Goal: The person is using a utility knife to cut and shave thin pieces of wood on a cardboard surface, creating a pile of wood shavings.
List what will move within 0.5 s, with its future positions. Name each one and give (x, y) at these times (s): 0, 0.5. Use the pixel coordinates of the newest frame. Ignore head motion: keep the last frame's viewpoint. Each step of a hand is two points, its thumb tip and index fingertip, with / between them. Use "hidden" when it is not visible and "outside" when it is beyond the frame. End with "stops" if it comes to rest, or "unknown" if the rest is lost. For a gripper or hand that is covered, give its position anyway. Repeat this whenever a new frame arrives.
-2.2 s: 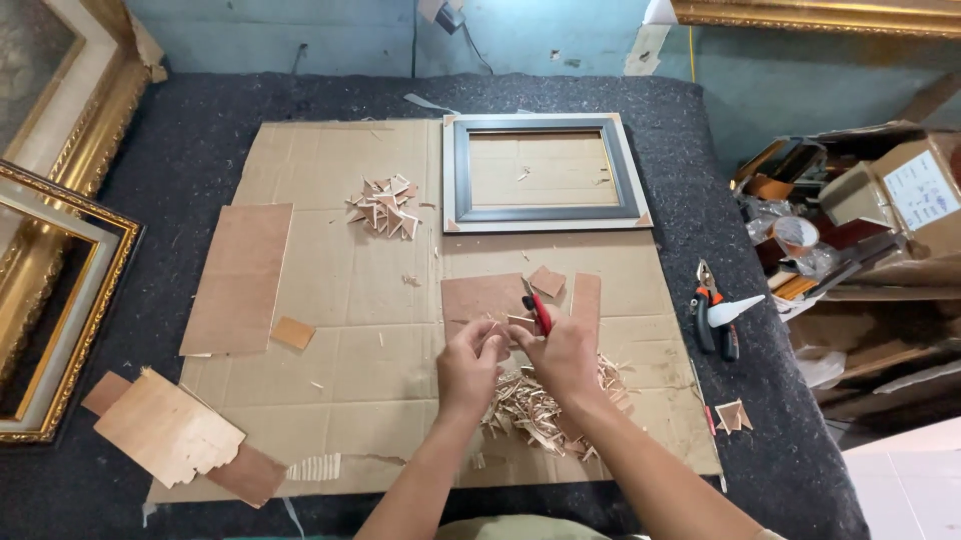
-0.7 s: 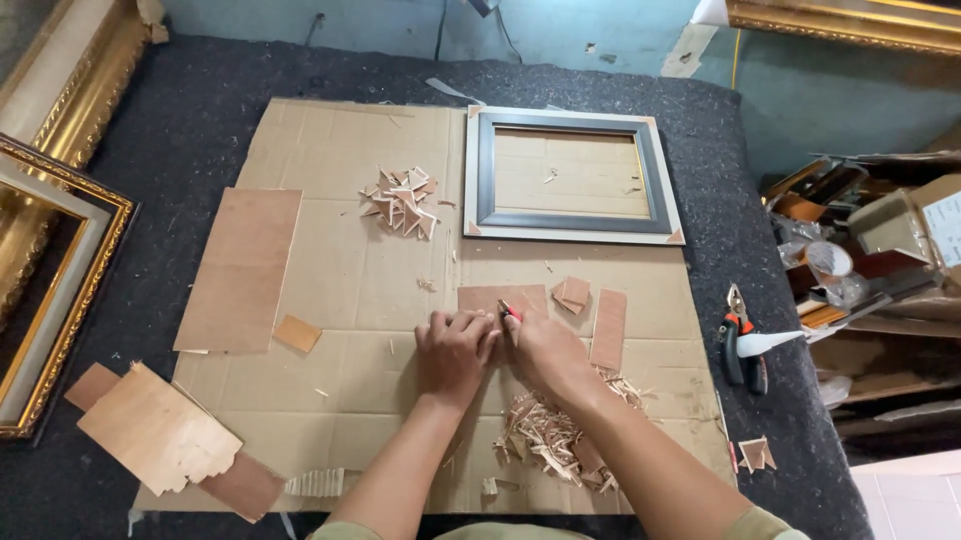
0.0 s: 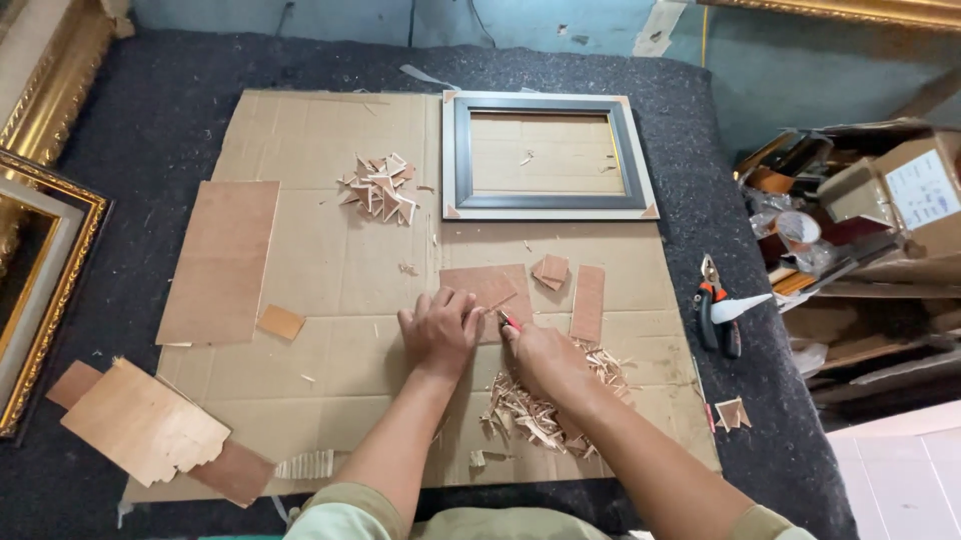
red utility knife: (509, 320) (553, 305)
right hand: (500, 330)/(518, 356) (523, 326)/(544, 303)

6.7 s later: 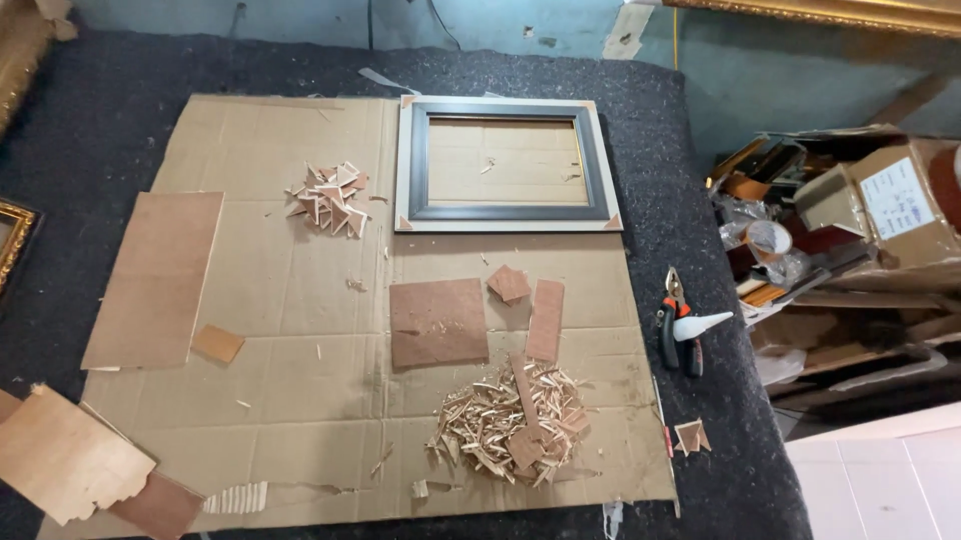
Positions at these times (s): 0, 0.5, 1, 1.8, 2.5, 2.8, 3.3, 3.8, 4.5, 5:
red utility knife: hidden hidden (680, 425) (513, 298) (481, 290) (481, 294) (448, 302) (442, 303) (468, 339) (483, 351)

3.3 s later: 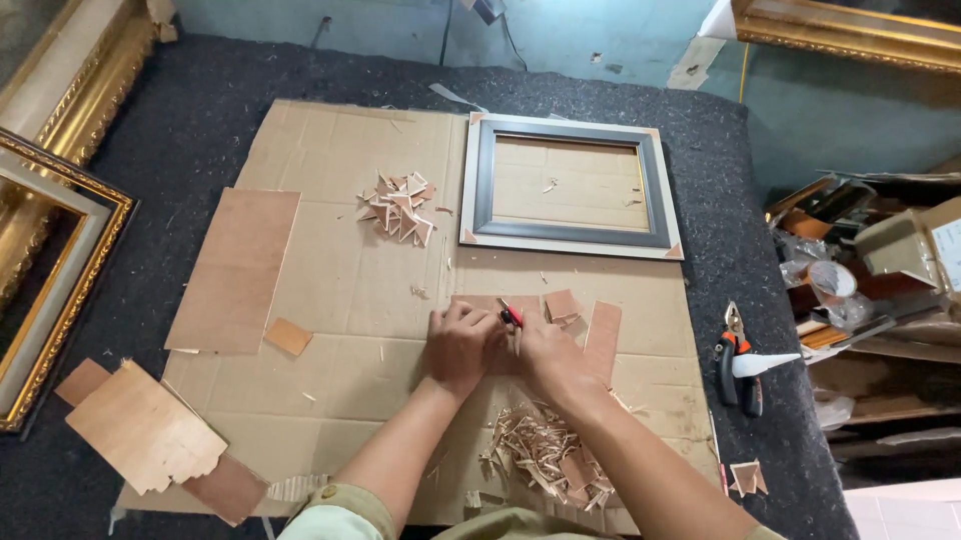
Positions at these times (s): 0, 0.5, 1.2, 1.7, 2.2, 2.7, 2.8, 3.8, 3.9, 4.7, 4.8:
red utility knife: (510, 315) (505, 315) (529, 353) (540, 366) (539, 367) (539, 364) (539, 364) (551, 372) (553, 363) (515, 308) (515, 307)
small thin plywood piece: hidden hidden (507, 338) (511, 325) (510, 312) (531, 321) (532, 320) (520, 316) (521, 315) (514, 320) (513, 320)
left hand: (501, 326)/(494, 332) (497, 329)/(491, 329) (508, 327)/(491, 332) (503, 331)/(499, 328) (503, 308)/(499, 295) (514, 341)/(531, 313) (515, 340)/(527, 316) (507, 324)/(509, 323) (508, 322)/(509, 324) (502, 325)/(506, 325) (496, 327)/(502, 326)
right hand: (519, 340)/(529, 340) (509, 335)/(516, 336) (546, 387)/(543, 385) (552, 393)/(555, 386) (548, 391)/(555, 388) (547, 388)/(555, 387) (548, 388)/(558, 387) (552, 387)/(552, 390) (552, 380)/(552, 388) (519, 331)/(532, 333) (522, 326)/(532, 330)

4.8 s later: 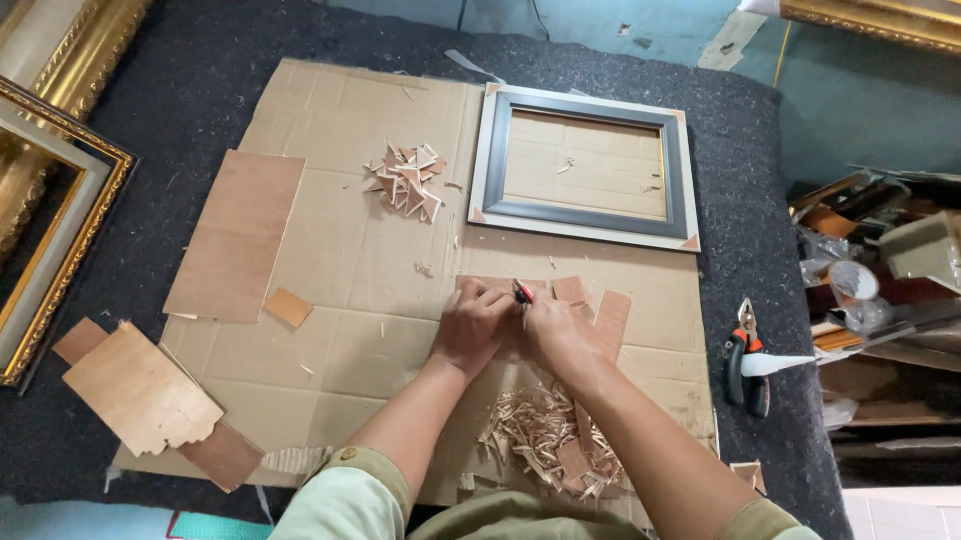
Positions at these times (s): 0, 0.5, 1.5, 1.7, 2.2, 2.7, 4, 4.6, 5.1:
red utility knife: (522, 293) (533, 320) (598, 338) (593, 348) (586, 311) (655, 314) (656, 318) (650, 314) (613, 318)
small thin plywood piece: (520, 306) (516, 309) (544, 341) (552, 355) (495, 327) (494, 323) (480, 325) (520, 335) (520, 321)
left hand: (501, 312)/(509, 311) (514, 310)/(503, 311) (534, 336)/(544, 333) (562, 372)/(562, 362) (485, 324)/(491, 322) (489, 319)/(476, 318) (482, 324)/(478, 324) (519, 346)/(510, 347) (508, 310)/(523, 331)
right hand: (529, 312)/(538, 317) (535, 348)/(544, 354) (573, 356)/(575, 351) (567, 360)/(568, 369) (563, 328)/(564, 323) (638, 330)/(640, 344) (635, 329)/(636, 349) (629, 325)/(630, 343) (592, 335)/(590, 333)

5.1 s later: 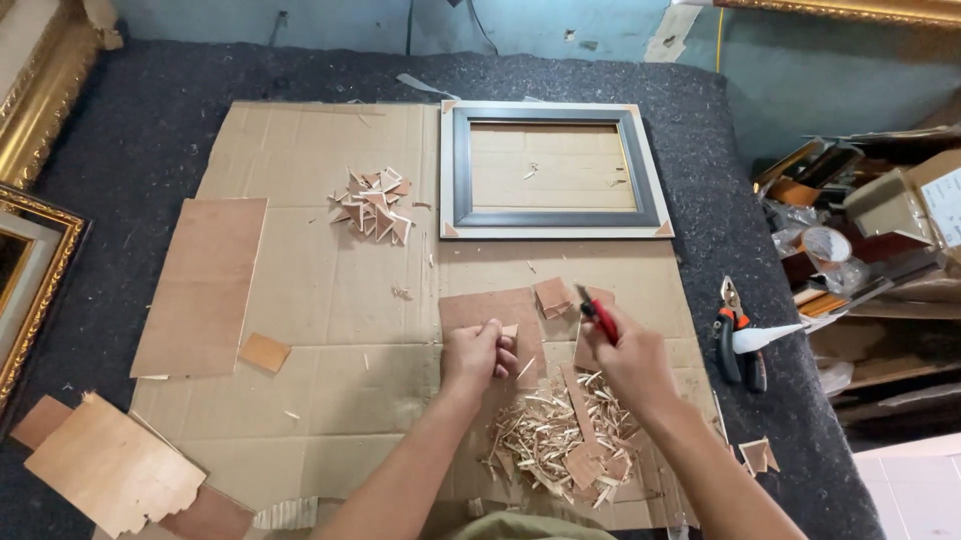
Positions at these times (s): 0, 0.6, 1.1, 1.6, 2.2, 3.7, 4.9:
red utility knife: (599, 315) (569, 310) (547, 326) (542, 348) (539, 348) (533, 342) (550, 357)
small thin plywood piece: (506, 332) (533, 321) (507, 323) (507, 324) (508, 325) (511, 325) (514, 331)
left hand: (493, 323)/(510, 342) (526, 334)/(533, 333) (500, 315)/(510, 332) (498, 317)/(511, 334) (496, 320)/(509, 335) (503, 323)/(511, 334) (503, 318)/(509, 343)
right hand: (580, 335)/(578, 333) (530, 324)/(535, 330) (526, 340)/(524, 327) (528, 351)/(547, 366) (528, 349)/(549, 367) (530, 344)/(545, 362) (545, 340)/(542, 367)

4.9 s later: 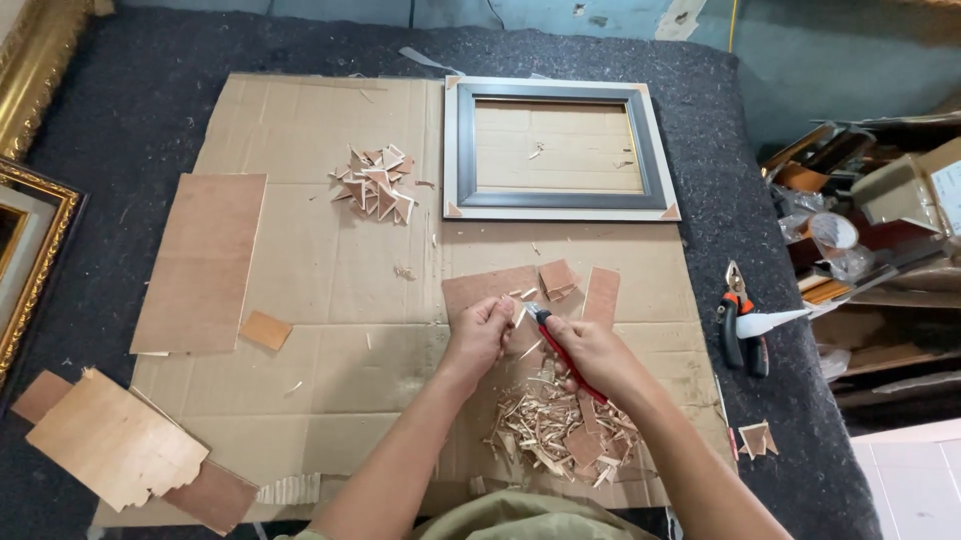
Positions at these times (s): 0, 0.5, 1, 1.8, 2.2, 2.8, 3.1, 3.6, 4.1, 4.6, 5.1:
red utility knife: (553, 339) (552, 302) (546, 314) (534, 335) (526, 322) (578, 322) (574, 326) (653, 289) stops
small thin plywood piece: (517, 314) (520, 302) (505, 311) (506, 314) (506, 315) (519, 319) (534, 341) (507, 330) (447, 262) hidden hidden
left hand: (506, 300)/(512, 325) (520, 303)/(523, 329) (497, 315)/(493, 323) (494, 312)/(501, 323) (500, 316)/(504, 327) (508, 316)/(507, 337) (525, 334)/(529, 354) (496, 328)/(496, 323) (432, 263)/(430, 259) (363, 216)/(359, 202) (545, 379)/(524, 351)
right hand: (549, 323)/(545, 350) (524, 301)/(539, 327) (540, 332)/(539, 325) (532, 339)/(546, 353) (525, 325)/(543, 343) (556, 322)/(553, 338) (544, 330)/(548, 334) (622, 291)/(626, 310) (627, 297)/(633, 314) stops

